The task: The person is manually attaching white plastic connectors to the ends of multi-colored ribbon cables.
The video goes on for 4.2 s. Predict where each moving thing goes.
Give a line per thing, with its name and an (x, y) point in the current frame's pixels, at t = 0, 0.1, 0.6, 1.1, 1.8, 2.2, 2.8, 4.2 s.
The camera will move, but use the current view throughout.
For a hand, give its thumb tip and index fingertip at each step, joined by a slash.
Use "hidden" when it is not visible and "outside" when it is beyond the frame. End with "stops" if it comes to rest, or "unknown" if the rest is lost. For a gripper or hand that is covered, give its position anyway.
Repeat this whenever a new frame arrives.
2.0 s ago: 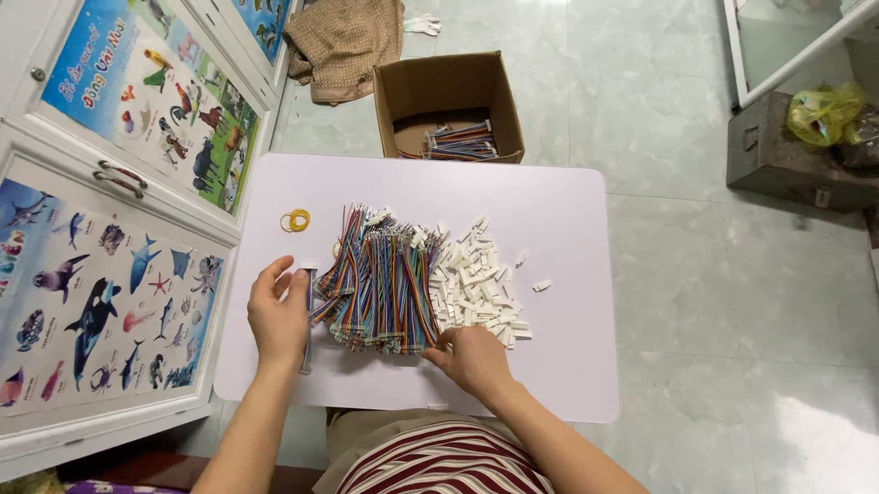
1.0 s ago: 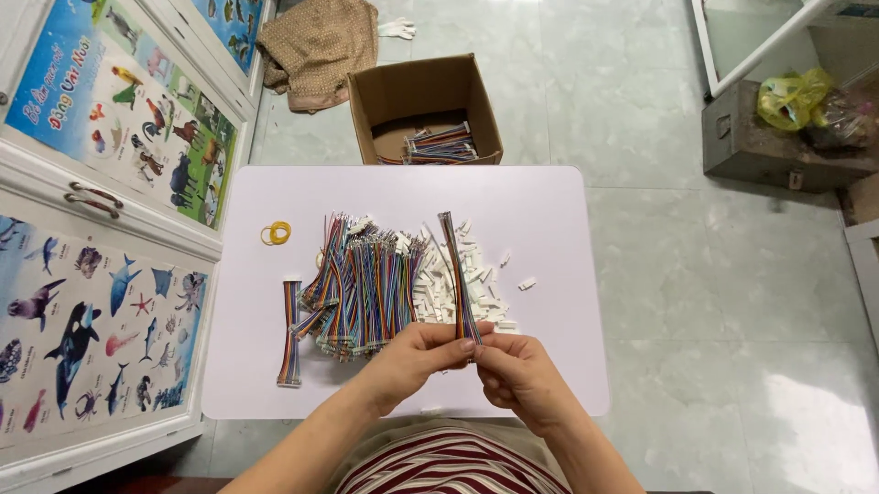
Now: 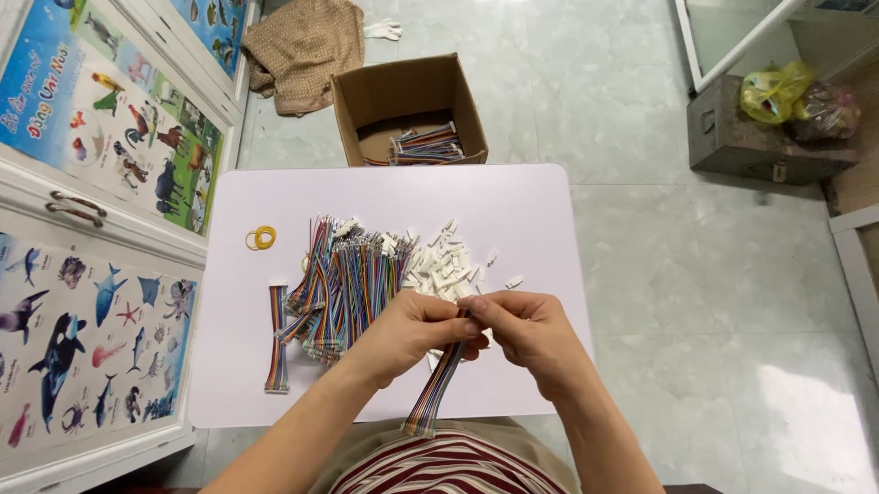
multi-colored ribbon cable: (442, 370) (443, 374) (439, 379) (421, 364) (430, 372) (407, 373) (393, 375) (386, 365)
handful of white plastic connectors: hidden hidden hidden (504, 339) (494, 328) (489, 354) (501, 363) hidden
left hand: (475, 324)/(483, 330) (473, 326)/(481, 334) (475, 329)/(483, 339) (457, 314)/(469, 321) (465, 341)/(479, 345) (447, 331)/(461, 334) (450, 354)/(454, 367) (449, 357)/(447, 367)
right hand: (485, 296)/(464, 308) (485, 302)/(467, 311) (472, 308)/(458, 311) (513, 302)/(485, 291) (486, 297)/(479, 303) (474, 325)/(463, 315) (479, 344)/(470, 342) (464, 345)/(458, 339)

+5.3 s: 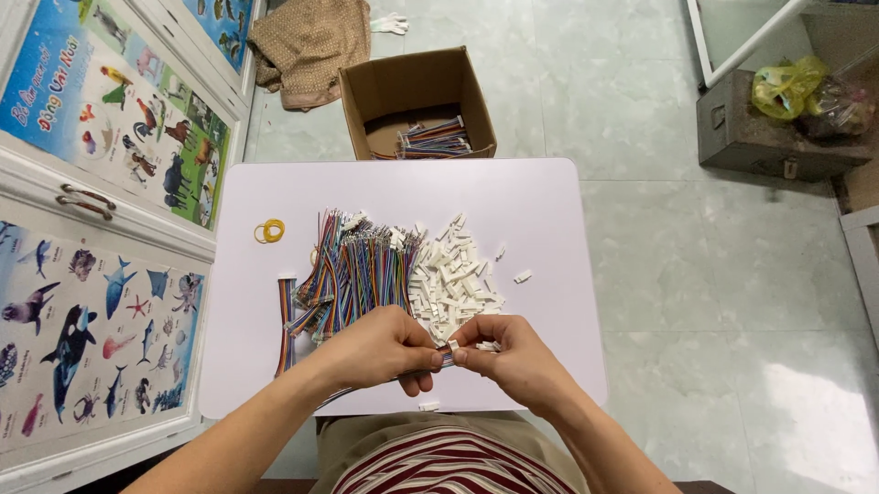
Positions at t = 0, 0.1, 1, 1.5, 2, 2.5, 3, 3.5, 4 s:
multi-colored ribbon cable: (380, 373) (383, 375) (384, 372) (373, 379) (371, 356) (353, 338) (278, 332) (284, 320) (284, 320)
handful of white plastic connectors: (488, 347) (487, 349) hidden hidden (494, 364) (506, 351) (517, 339) (512, 346) (464, 360)
left hand: (441, 358)/(435, 377) (443, 359)/(437, 375) (451, 354)/(439, 371) (442, 350)/(429, 359) (442, 354)/(441, 338) (397, 335)/(392, 312) (277, 314)/(266, 297) (393, 355)/(385, 323) (410, 326)/(389, 320)
right hand: (454, 353)/(453, 352) (453, 355)/(455, 355) (463, 343)/(465, 341) (457, 341)/(457, 339) (470, 329)/(467, 328) (469, 320)/(460, 321) (510, 298)/(492, 305) (505, 308)/(488, 313) (438, 322)/(431, 335)

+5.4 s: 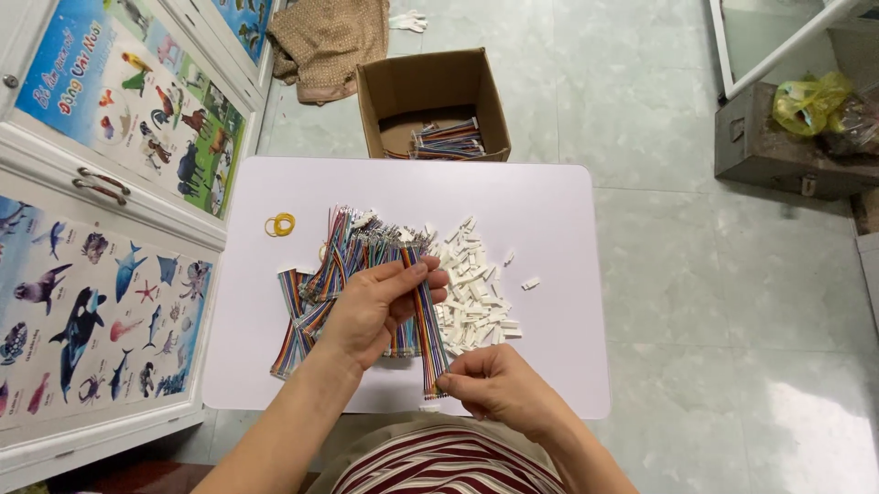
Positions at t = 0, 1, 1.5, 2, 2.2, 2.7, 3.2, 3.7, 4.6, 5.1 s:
multi-colored ribbon cable: (424, 322) (450, 373) (437, 384) (421, 383) (424, 389) (409, 363) (410, 383) stops
handful of white plastic connectors: hidden hidden hidden (514, 348) (511, 363) (515, 374) (508, 356) (520, 375) hidden hidden
left hand: (417, 268)/(432, 266) (478, 330)/(491, 331) (475, 323)/(486, 338) (466, 346)/(473, 358) (470, 356)/(480, 364) (454, 328)/(466, 338) (465, 366)/(469, 378) (466, 371)/(468, 383) (465, 365)/(466, 380) (465, 363)/(466, 378)
right hand: (441, 377)/(446, 398) (509, 297)/(478, 318) (488, 302)/(472, 315) (505, 325)/(489, 309) (488, 334)/(476, 321) (490, 347)/(472, 345) (485, 373)/(465, 331) (486, 356)/(473, 348) stops

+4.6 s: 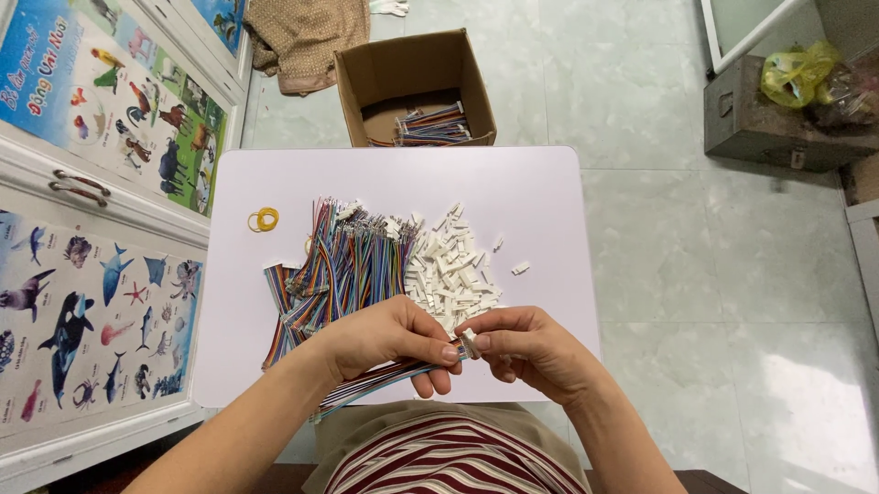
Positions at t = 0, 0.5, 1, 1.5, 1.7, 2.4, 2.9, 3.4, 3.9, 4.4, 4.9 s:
left hand: (452, 353)/(455, 368) (453, 351)/(455, 366) (450, 349)/(451, 360) (449, 345)/(447, 359) (449, 349)/(439, 364) (450, 335)/(442, 357) (447, 334)/(433, 345) (451, 335)/(434, 344) (444, 329)/(432, 336) (448, 335)/(438, 347) (446, 333)/(432, 337)
right hand: (479, 341)/(463, 332) (476, 338)/(461, 331) (473, 337)/(460, 329) (461, 339)/(456, 332) (456, 345)/(456, 343) (461, 338)/(460, 333) (468, 328)/(468, 325) stops

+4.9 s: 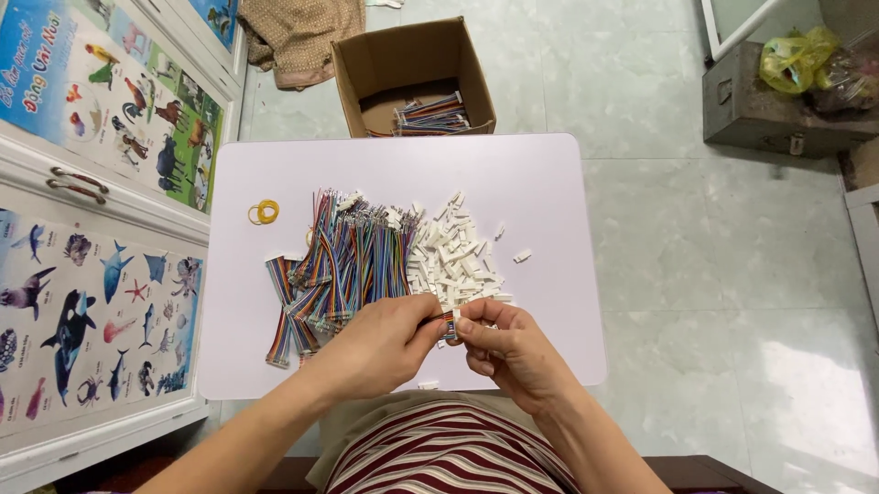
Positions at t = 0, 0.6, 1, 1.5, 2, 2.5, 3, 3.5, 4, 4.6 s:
multi-colored ribbon cable: (385, 351) (386, 364) (390, 354) (248, 320) (254, 304) stops
multi-colored ribbon cable: hidden hidden hidden hidden hidden hidden (422, 272) (415, 261) (416, 271) (432, 344)
handful of white plastic connectors: hidden hidden hidden (517, 319) (512, 327) (507, 334) (433, 335) hidden hidden hidden
left hand: (443, 325)/(430, 329) (438, 318)/(431, 326) (439, 320)/(432, 326) (241, 276)/(251, 278) (352, 334)/(331, 309) (344, 332)/(357, 319) (393, 311)/(395, 281) (426, 314)/(443, 306) (425, 288)/(439, 294) (454, 289)/(464, 296)
right hand: (460, 320)/(460, 320) (465, 329)/(462, 328) (463, 328)/(463, 329) (492, 285)/(478, 290) (491, 289)/(477, 293) (487, 298)/(474, 303) (419, 293)/(404, 318) (431, 314)/(439, 339) (436, 328)/(433, 345) (470, 270)/(449, 289)

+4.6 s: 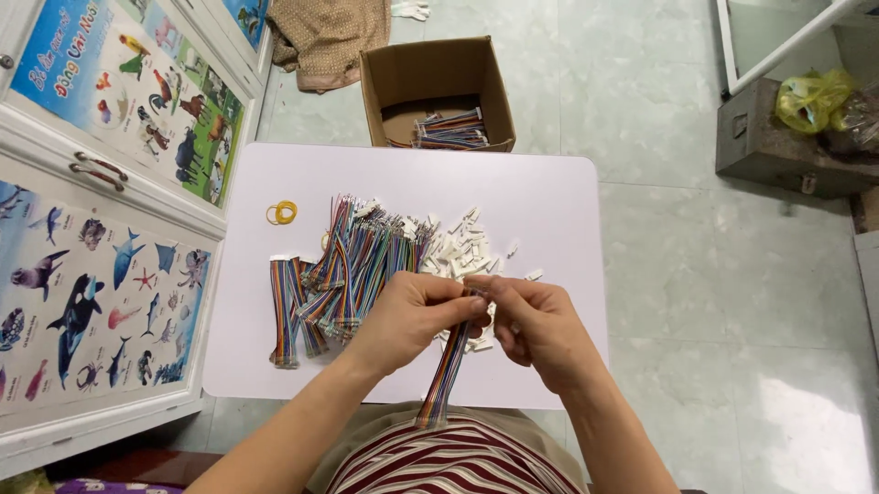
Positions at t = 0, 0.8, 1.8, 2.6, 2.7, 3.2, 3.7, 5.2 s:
multi-colored ribbon cable: (449, 357) (442, 364) (416, 373) (412, 383) (402, 385) (394, 378) (395, 374) (390, 370)
handful of white plastic connectors: hidden hidden (503, 341) (503, 370) (507, 371) stops
left hand: (475, 303)/(484, 310) (476, 308)/(484, 318) (456, 333)/(467, 343) (463, 349)/(470, 364) (457, 352)/(463, 364) (454, 356)/(457, 370) (458, 355)/(457, 371) (456, 353)/(448, 369)
right hand: (492, 285)/(468, 302) (474, 288)/(464, 291) (498, 326)/(484, 300) (477, 339)/(459, 335) stops

